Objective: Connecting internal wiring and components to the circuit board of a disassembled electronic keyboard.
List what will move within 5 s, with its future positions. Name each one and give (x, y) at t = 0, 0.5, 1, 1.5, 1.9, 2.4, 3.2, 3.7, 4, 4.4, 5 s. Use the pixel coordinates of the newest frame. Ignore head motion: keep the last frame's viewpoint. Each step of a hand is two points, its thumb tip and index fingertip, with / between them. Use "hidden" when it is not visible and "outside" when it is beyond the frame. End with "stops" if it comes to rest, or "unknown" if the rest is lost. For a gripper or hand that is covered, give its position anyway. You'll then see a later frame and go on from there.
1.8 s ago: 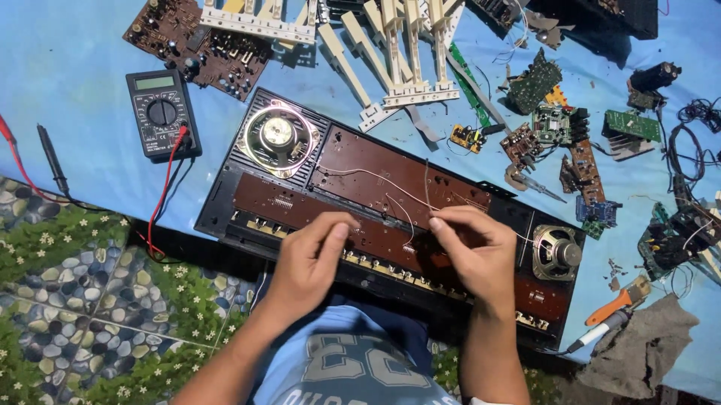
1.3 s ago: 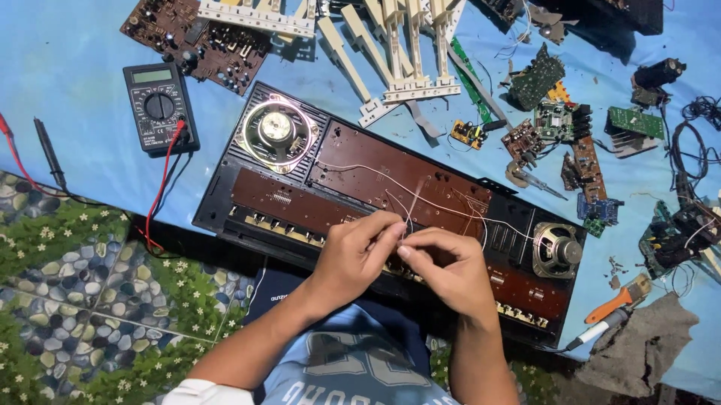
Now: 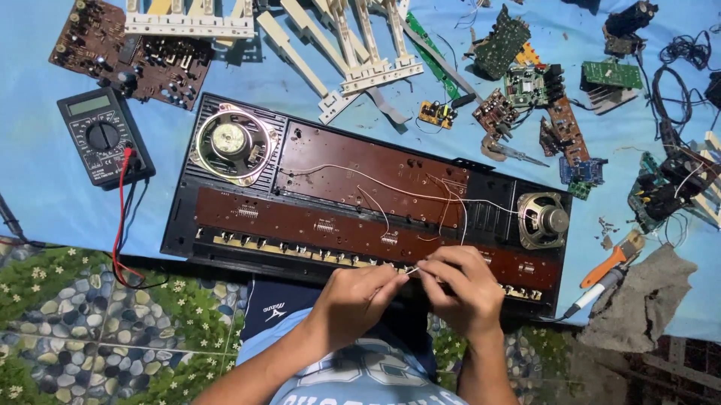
short white wire piece: (412, 270) (474, 268) (432, 269) (440, 264) (435, 274) (377, 250) (258, 191) (251, 194) (279, 169) (261, 189) (284, 219)
left hand: (399, 280)/(389, 289) (398, 287)/(381, 299) (414, 302)/(416, 284) (408, 327)/(418, 320) (415, 317)/(408, 319) (357, 266)/(362, 262) (245, 214)/(250, 198) (231, 210)/(233, 200) (211, 214)/(209, 213) (234, 223)/(227, 210) (268, 229)/(287, 221)
right hand: (424, 269)/(424, 263) (504, 264)/(507, 261) (435, 296)/(442, 286) (442, 287)/(447, 283) (433, 275)/(439, 262) (394, 234)/(389, 232) (284, 181)/(272, 175) (286, 182)/(275, 172) (298, 166)/(293, 159) (293, 182)/(297, 181) (307, 224)/(296, 208)

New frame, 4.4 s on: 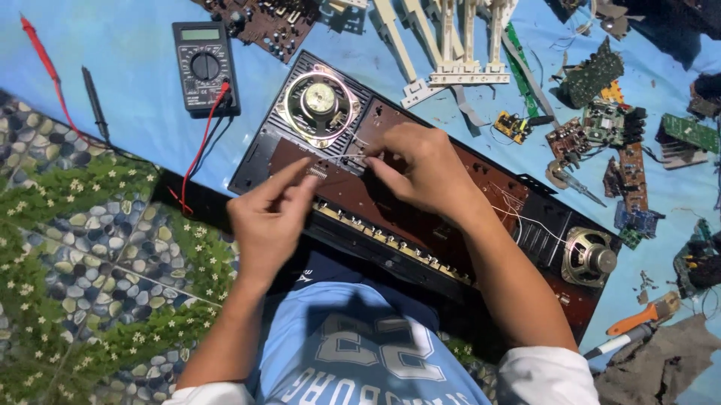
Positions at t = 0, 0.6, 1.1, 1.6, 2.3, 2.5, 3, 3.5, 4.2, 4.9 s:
short white wire piece: (344, 158) (370, 189) (377, 203) (386, 217) (346, 225) (339, 239) (339, 265) (363, 191) (339, 156) (342, 162)
left hand: (314, 182)/(313, 167) (355, 194)/(370, 192) (371, 208)/(377, 221) (375, 231)/(378, 234) (339, 223)/(345, 214) (330, 226)/(338, 218) (337, 234)/(352, 221) (319, 208)/(338, 178) (303, 169)/(300, 158) (285, 177)/(283, 155)
right hand: (374, 160)/(379, 159) (389, 200)/(386, 182) (395, 201)/(392, 199) (395, 217)/(401, 206) (386, 307)/(383, 297) (372, 276)/(366, 261) (349, 273)/(338, 261) (390, 210)/(385, 202) (381, 166)/(369, 155) (363, 152)/(366, 151)

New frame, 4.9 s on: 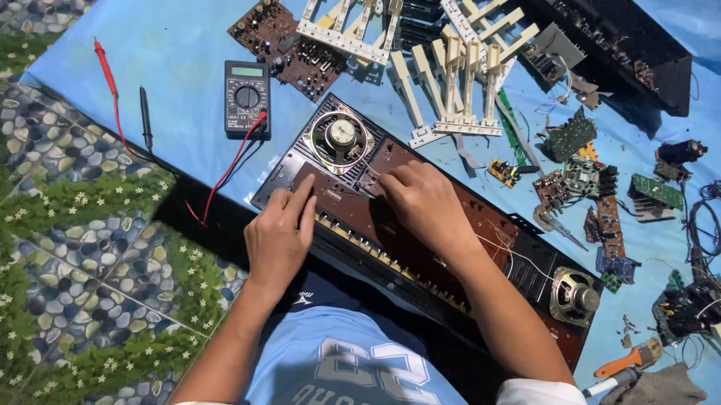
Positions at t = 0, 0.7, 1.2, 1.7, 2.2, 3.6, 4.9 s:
short white wire piece: (363, 189) (361, 184) (368, 182) (369, 180) (366, 182) (362, 180) (357, 176)
left hand: (313, 198)/(313, 179) (334, 213)/(324, 185) (335, 215)/(320, 187) (334, 214)/(324, 186) (337, 212)/(332, 185) (343, 204)/(341, 191) (342, 203)/(339, 190)
right hand: (381, 181)/(383, 181) (381, 179)/(383, 181) (385, 179)/(390, 181) (385, 177)/(389, 177) (381, 179)/(387, 181) (375, 178)/(364, 170) (371, 172)/(363, 163)

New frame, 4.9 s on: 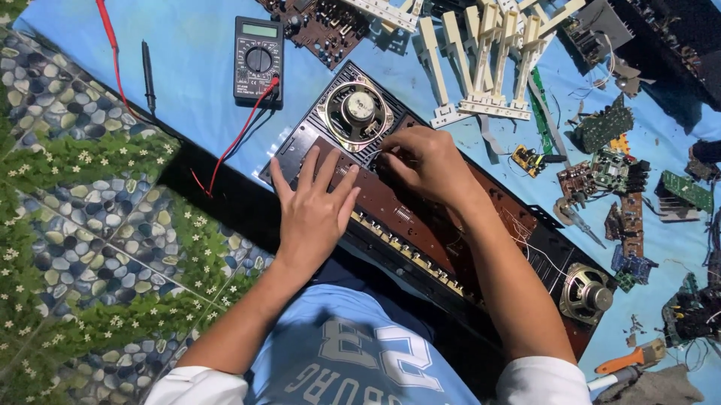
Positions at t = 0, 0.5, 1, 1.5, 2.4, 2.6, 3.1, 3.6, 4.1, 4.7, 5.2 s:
left hand: (357, 186)/(355, 172) (357, 186)/(354, 172) (357, 186)/(356, 172) (356, 187)/(355, 173) (347, 189)/(332, 159) (348, 191)/(334, 160) (347, 189)/(333, 159) (346, 190)/(332, 161) (346, 190)/(332, 158) (347, 198)/(340, 165) (395, 243)/(413, 231)
right hand: (390, 155)/(382, 144) (387, 156)/(383, 149) (388, 159)/(387, 152) (387, 152)/(392, 153) (359, 162)/(369, 157) (359, 158)/(370, 156) (390, 157)/(379, 139) (392, 157)/(389, 150) (383, 157)/(385, 155) (431, 172)/(429, 137) (588, 215)/(595, 199)

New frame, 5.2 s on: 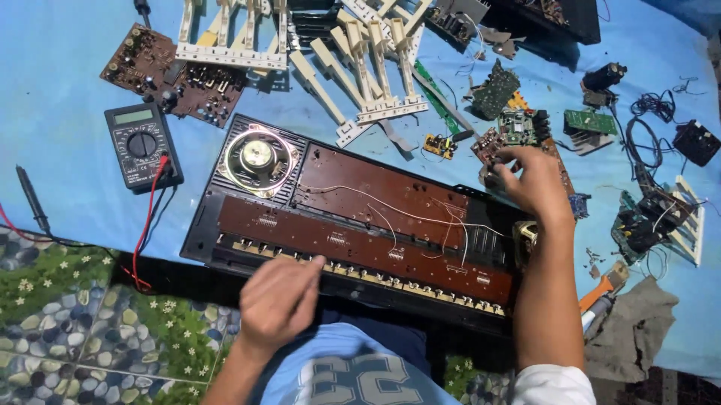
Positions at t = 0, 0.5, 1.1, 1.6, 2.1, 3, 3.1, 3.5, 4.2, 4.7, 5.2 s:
short white wire piece: hidden hidden hidden (480, 152) (423, 285) (546, 271) (483, 289) (392, 299) (411, 335) (413, 343) (408, 329)
left hand: (313, 277)/(320, 261) (363, 271)/(374, 258) (353, 274)/(366, 261) (362, 261)/(359, 230) (427, 302)/(416, 307) (412, 345)/(395, 355) (394, 333)/(387, 340) (395, 318)/(393, 318) (408, 344)/(392, 344) (401, 352)/(378, 358) (396, 363)/(393, 360)
right hand: (499, 171)/(500, 153) (446, 166)/(445, 153) (440, 165)/(440, 160) (477, 167)/(476, 160) (429, 273)/(427, 264) (572, 259)/(573, 267) (520, 274)/(523, 276) (402, 309)/(401, 301) (414, 340)/(417, 331) (429, 350)/(428, 342) (474, 369)/(479, 365)

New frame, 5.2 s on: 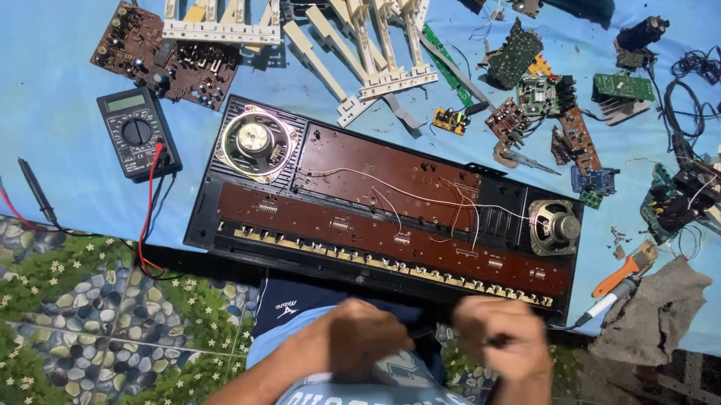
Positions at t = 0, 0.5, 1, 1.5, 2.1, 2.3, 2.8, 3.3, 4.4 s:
short white wire piece: (409, 313) (404, 298) (394, 278) (396, 272) (339, 248) (334, 246) (338, 244) (317, 220) (308, 208)
left hand: (396, 346)/(392, 343) (393, 313)/(391, 314) (387, 290)/(379, 302) (364, 290)/(349, 304) (339, 274)/(342, 261) (330, 267)/(333, 266) (310, 250)/(312, 242) (273, 240)/(277, 228) (284, 228)/(280, 215)
right hand: (477, 353)/(483, 350) (405, 323)/(409, 305) (397, 289)/(391, 277) (430, 259)/(426, 253) (365, 279)/(361, 273) (350, 289)/(349, 282) (375, 257)/(372, 253) (337, 217)/(335, 215) (330, 206)/(325, 204)

